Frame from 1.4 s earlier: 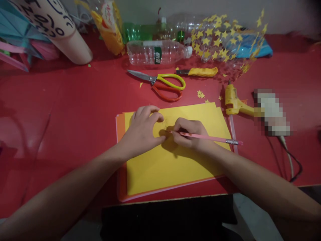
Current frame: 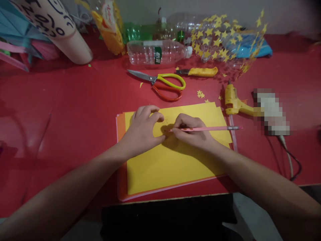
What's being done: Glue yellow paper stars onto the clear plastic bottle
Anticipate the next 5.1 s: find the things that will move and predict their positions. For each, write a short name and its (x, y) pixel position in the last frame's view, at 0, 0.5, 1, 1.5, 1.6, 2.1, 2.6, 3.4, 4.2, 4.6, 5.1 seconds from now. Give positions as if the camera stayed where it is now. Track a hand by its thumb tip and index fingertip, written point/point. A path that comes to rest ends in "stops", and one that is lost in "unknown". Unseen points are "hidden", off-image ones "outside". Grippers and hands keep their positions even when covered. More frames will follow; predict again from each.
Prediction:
pink pencil: (206, 129) (211, 133) (205, 132) (205, 133) (206, 132) (206, 132) (210, 133) (203, 134) (209, 136) (211, 135) (206, 141)
right hand: (173, 130)/(179, 131) (176, 132)/(178, 131) (174, 134)/(178, 137) (174, 134)/(178, 136) (174, 133)/(178, 135) (174, 130)/(180, 132) (177, 133)/(182, 135) (173, 133)/(177, 136) (176, 134)/(181, 135) (178, 133)/(182, 134) (175, 138)/(178, 141)

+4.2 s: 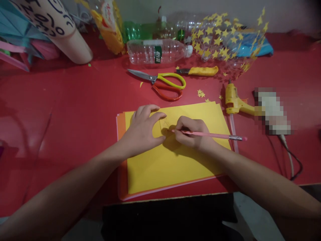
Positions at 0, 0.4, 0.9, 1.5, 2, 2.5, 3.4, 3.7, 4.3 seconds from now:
pink pencil: (210, 135) (211, 134) (206, 141) (206, 137) (217, 117) (221, 128) (208, 136) stops
right hand: (176, 133)/(181, 134) (178, 132)/(183, 134) (175, 138)/(178, 140) (174, 136)/(178, 139) (180, 114)/(185, 122) (180, 129)/(180, 127) (175, 139)/(178, 140) (174, 139)/(178, 142) (173, 134)/(179, 137)

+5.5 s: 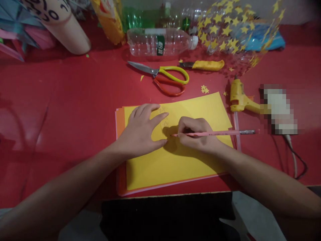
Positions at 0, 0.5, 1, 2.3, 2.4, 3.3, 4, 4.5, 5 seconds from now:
pink pencil: (216, 133) (210, 135) (207, 137) (212, 143) (211, 143) (216, 126) (216, 127) (212, 125) (210, 123)
cut yellow paper sheet with pencilled stars: (193, 120) (192, 120) (193, 120) (193, 120) (193, 120) (190, 124) (191, 126) stops
left hand: (165, 138)/(167, 115) (164, 137)/(167, 115) (163, 137)/(167, 115) (165, 138)/(168, 116) (164, 138)/(168, 116) (158, 126)/(161, 118) (160, 130)/(163, 119) (160, 129)/(162, 119) (160, 129)/(163, 124)
right hand: (180, 135)/(184, 138) (174, 134)/(179, 137) (173, 135)/(177, 137) (176, 138)/(179, 142) (176, 138)/(179, 142) (180, 116)/(184, 118) (178, 123)/(181, 121) (178, 124)/(182, 125) (178, 125)/(182, 127)

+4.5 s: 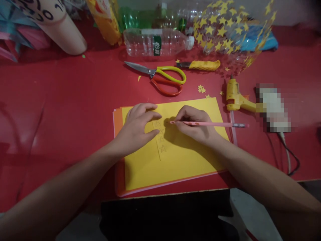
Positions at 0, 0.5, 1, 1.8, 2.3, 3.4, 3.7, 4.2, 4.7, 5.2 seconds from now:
pink pencil: (209, 124) (207, 122) (206, 122) (210, 123) (213, 123) (204, 127) (204, 128) (211, 126) (210, 130) (207, 133)
right hand: (176, 124)/(180, 125) (176, 125)/(179, 127) (174, 120)/(179, 123) (176, 122)/(183, 124) (178, 124)/(184, 126) (172, 125)/(175, 126) (174, 123)/(178, 126) (179, 122)/(183, 124) (178, 125)/(181, 127) (175, 129)/(178, 131)

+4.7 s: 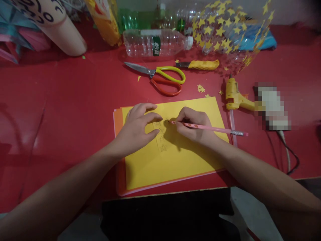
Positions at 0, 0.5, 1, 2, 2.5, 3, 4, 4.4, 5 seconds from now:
pink pencil: (209, 129) (206, 132) (217, 117) (210, 128) (210, 127) (216, 127) (208, 130) (207, 132) (215, 130)
right hand: (177, 124)/(181, 126) (175, 128)/(178, 130) (180, 114)/(183, 120) (177, 129)/(180, 132) (178, 125)/(182, 127) (181, 128)/(186, 130) (175, 130)/(179, 131) (174, 130)/(178, 133) (180, 127)/(186, 128)

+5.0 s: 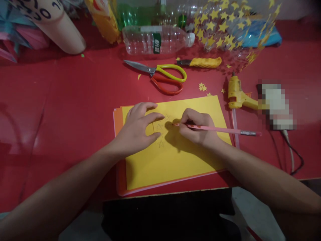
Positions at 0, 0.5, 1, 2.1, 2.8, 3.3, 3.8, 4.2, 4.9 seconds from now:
pink pencil: (218, 129) (216, 134) (212, 139) (212, 135) (212, 134) (214, 134) (218, 134) (216, 134) (206, 138)
right hand: (181, 127)/(187, 128) (181, 129)/(185, 132) (176, 134)/(182, 138) (176, 135)/(179, 137) (175, 131)/(179, 132) (176, 132)/(181, 133) (180, 134)/(183, 135) (177, 134)/(182, 135) (172, 134)/(175, 135)

